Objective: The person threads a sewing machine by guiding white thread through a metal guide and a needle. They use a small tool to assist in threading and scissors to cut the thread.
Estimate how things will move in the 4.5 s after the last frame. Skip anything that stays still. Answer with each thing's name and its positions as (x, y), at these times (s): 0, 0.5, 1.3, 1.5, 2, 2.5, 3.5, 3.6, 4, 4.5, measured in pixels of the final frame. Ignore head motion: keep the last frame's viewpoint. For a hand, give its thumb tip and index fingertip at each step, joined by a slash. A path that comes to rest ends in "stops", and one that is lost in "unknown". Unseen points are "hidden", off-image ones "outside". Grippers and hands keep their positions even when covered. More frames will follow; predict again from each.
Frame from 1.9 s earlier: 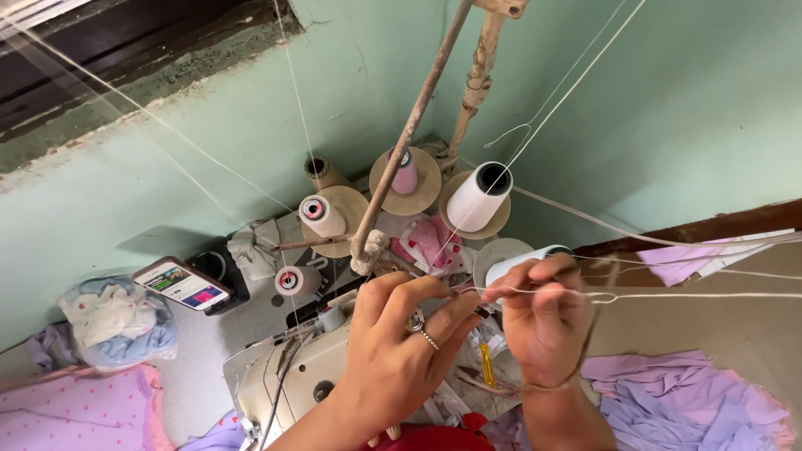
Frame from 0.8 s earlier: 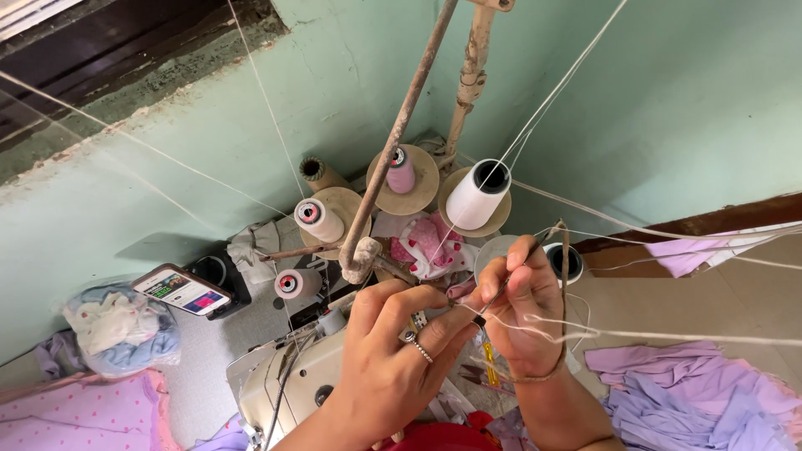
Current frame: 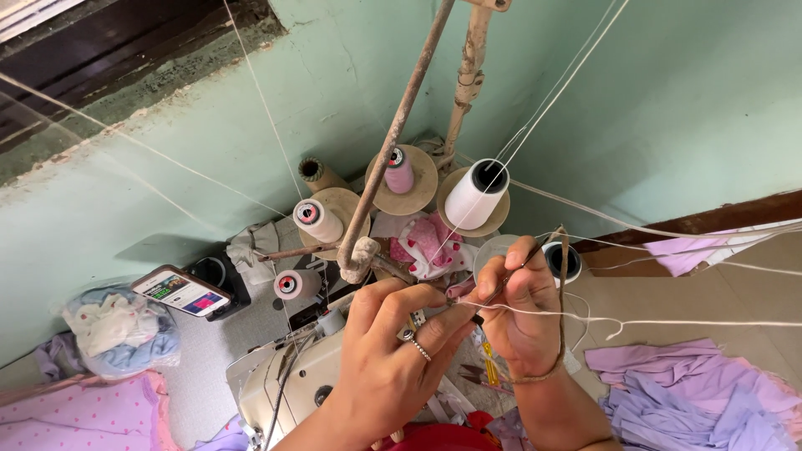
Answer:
dark metal tweezers on a string: (526, 259) (529, 261) (527, 258) (526, 256) (518, 251) (522, 253) (520, 254) (524, 255) (524, 246) (520, 328)
white sewing thread: (499, 306) (499, 303) (499, 298) (498, 298) (499, 300) (496, 304) (495, 303) (496, 301) (502, 297) (482, 312)
left hand: (467, 319)/(469, 305) (465, 319)/(469, 304) (466, 314)/(473, 300) (468, 318)/(471, 302) (465, 319)/(472, 308) (466, 317)/(470, 303) (468, 320)/(470, 304) (468, 318)/(472, 302) (471, 325)/(464, 302) (449, 324)/(442, 321)
right hand: (522, 276)/(510, 268) (523, 278)/(510, 272) (518, 275)/(505, 269) (516, 272)/(504, 269) (517, 268)/(503, 267) (515, 271)/(503, 268) (516, 272)/(502, 269) (516, 274)/(504, 270) (519, 267)/(505, 269) (483, 329)/(476, 314)

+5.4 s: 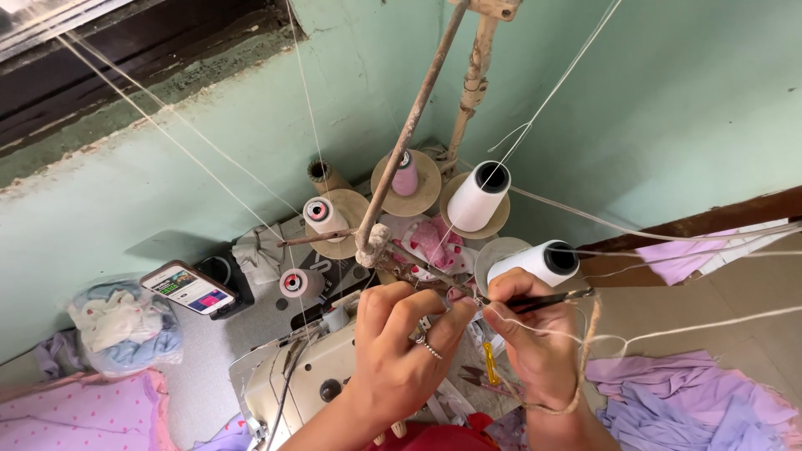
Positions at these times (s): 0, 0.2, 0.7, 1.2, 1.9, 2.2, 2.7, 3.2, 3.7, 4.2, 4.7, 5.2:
dark metal tweezers on a string: (539, 302) (537, 303) (524, 308) (540, 300) (537, 305) (534, 312) (595, 299) (609, 296) (559, 286) (603, 330) (561, 322) (530, 352)
white sewing thread: (494, 309) (494, 305) (482, 302) (496, 293) (490, 303) (496, 302) (549, 290) (563, 281) (520, 263) (555, 311) (501, 311) (487, 303)
left hand: (460, 300)/(470, 301) (464, 299)/(471, 301) (470, 295)/(466, 289) (469, 295)/(467, 291) (470, 297)/(472, 292) (470, 296)/(467, 291) (461, 296)/(458, 292) (483, 303)/(477, 295) (464, 295)/(453, 291) (491, 318)/(485, 312) (466, 300)/(465, 305) (464, 291)/(466, 291)
right hand: (490, 309)/(494, 301) (496, 303)/(485, 298) (484, 295)/(482, 293) (501, 301)/(496, 289) (480, 312)/(482, 291) (475, 302)/(479, 296) (526, 298)/(531, 297) (541, 287)/(545, 286) (505, 274)/(508, 270) (547, 318)/(547, 309) (494, 314)/(505, 291) (485, 304)/(483, 290)

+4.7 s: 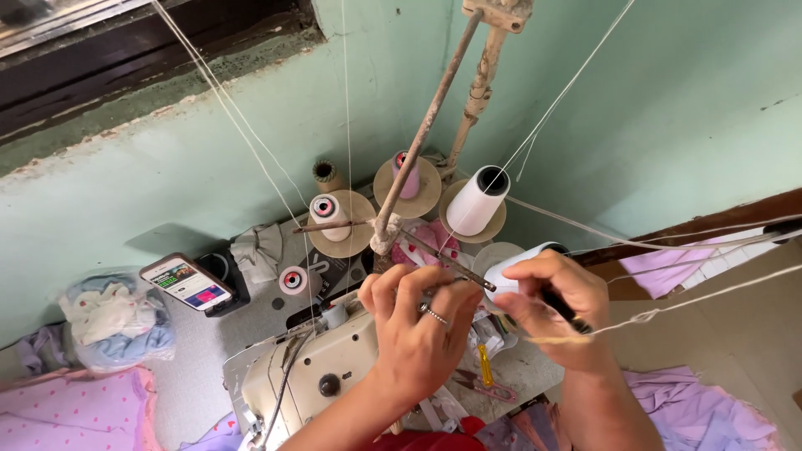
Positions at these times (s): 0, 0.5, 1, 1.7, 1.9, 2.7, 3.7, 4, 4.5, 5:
dark metal tweezers on a string: (563, 308) (534, 335) (558, 293) (579, 317) (587, 319) (563, 369) (533, 356) (588, 389) (544, 390) (527, 431)
white sewing thread: (506, 297) (494, 287) (508, 275) (502, 318) (507, 302) (504, 322) (484, 319) (503, 341) (501, 357) (521, 406)
left hand: (475, 284)/(473, 289) (473, 275)/(476, 275) (477, 296)/(458, 336) (479, 337)/(453, 372) (456, 326)/(444, 353) (474, 280)/(488, 293) (490, 332)/(482, 348) (489, 364)/(485, 338) (466, 354)/(489, 352) (520, 431)/(522, 422)
right hand: (499, 301)/(509, 280) (491, 291)/(490, 277) (518, 272)/(518, 272) (544, 291)/(520, 295) (541, 293)/(520, 290) (518, 324)/(542, 377) (477, 319)/(486, 308) (505, 333)/(505, 330) (485, 424)/(502, 326) (481, 410)/(477, 419)

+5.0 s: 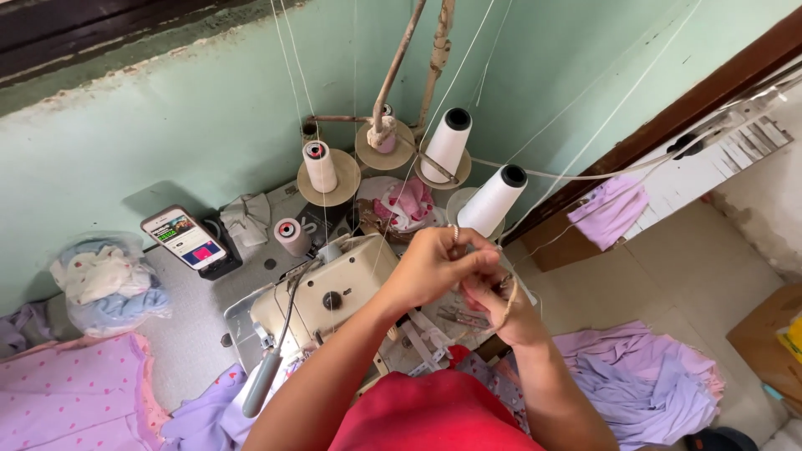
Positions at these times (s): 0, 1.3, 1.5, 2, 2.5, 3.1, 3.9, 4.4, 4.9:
dark metal tweezers on a string: (504, 287) (491, 325) (500, 318) (524, 244) (493, 210) (493, 197) (493, 211) (498, 207) (491, 206)
white sewing thread: (497, 257) (451, 286) (453, 282) (459, 244) (457, 194) (458, 184) (455, 181) (448, 161) (455, 181)
left hand: (498, 258)/(499, 257) (441, 299)/(484, 242) (454, 302)/(478, 232) (440, 235)/(436, 234) (444, 199)/(452, 194) (449, 191)/(456, 169) (447, 183)/(456, 174) (439, 176)/(446, 170) (442, 181)/(453, 175)
right hand: (467, 277)/(464, 289) (452, 293)/(450, 291) (449, 291)/(450, 290) (461, 237)/(474, 234) (454, 188)/(458, 207) (461, 171)/(460, 200) (451, 184)/(460, 187) (449, 190)/(470, 178) (448, 188)/(453, 188)

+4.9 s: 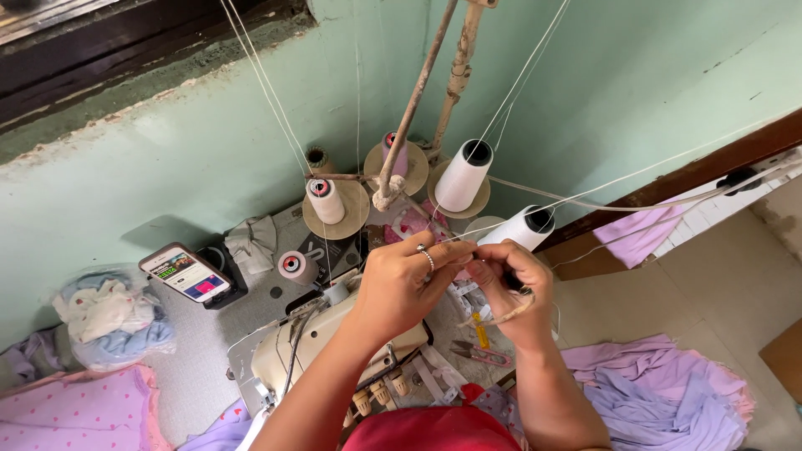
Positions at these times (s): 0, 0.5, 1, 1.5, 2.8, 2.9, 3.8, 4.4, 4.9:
dark metal tweezers on a string: (515, 282) (517, 292) (511, 284) (515, 301) (522, 293) (517, 302) (504, 389) (497, 442) outside
white sewing thread: (474, 253) (470, 261) (472, 256) (473, 267) (481, 257) (477, 277) (460, 334) (465, 429) (519, 421)
left hand: (458, 257)/(472, 252) (454, 265)/(468, 246) (461, 259)/(468, 263) (460, 269)/(465, 247) (473, 277)/(460, 242) (458, 286)/(435, 245) outside/(567, 417) outside (459, 442)/(457, 417)
right hand: (464, 257)/(470, 254) (465, 263)/(464, 262) (461, 256)/(464, 251) (474, 266)/(467, 270) (484, 259)/(484, 262) (483, 279)/(481, 284) (444, 419)/(446, 417) (474, 410)/(457, 424) (599, 443)/outside

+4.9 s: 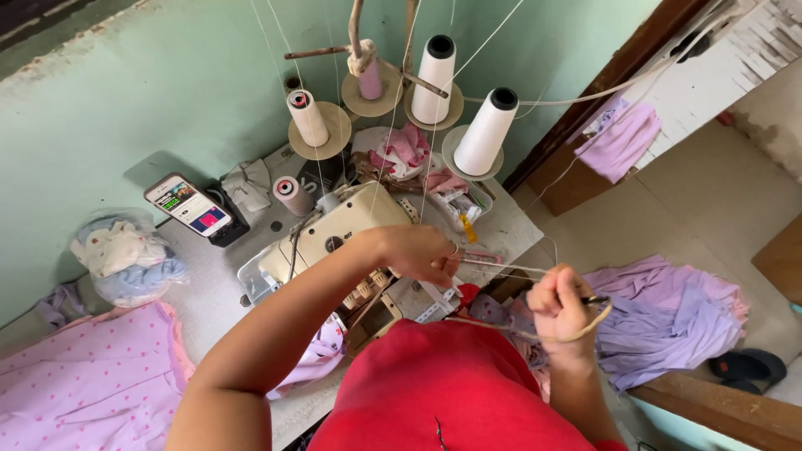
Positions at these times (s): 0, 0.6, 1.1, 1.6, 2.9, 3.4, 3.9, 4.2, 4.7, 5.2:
dark metal tweezers on a string: (591, 301) (549, 269) (495, 260) (485, 230) (419, 277) (423, 264) (422, 261) (425, 262) (446, 261) (441, 255)
white sewing thread: (501, 264) (483, 244) (458, 244) (454, 228) (385, 264) (383, 257) (381, 257) (385, 263) (397, 271) (409, 275)
left hand: (449, 285)/(446, 272) (468, 228)/(441, 256) (449, 236)/(426, 250) (453, 258)/(446, 250) (386, 278)/(389, 275) (330, 271)/(334, 256) (99, 245)/(98, 220) (380, 305)/(353, 245) (360, 316)/(378, 319) (410, 320)/(418, 317)
right hand: (573, 269)/(553, 292) (519, 250)/(527, 216) (459, 254)/(461, 255) (450, 228)/(452, 234) (385, 265)/(384, 266) (391, 252)/(388, 258) (389, 254)/(387, 261) (391, 258)/(392, 263) (411, 261)/(411, 259) (411, 239)/(409, 238)

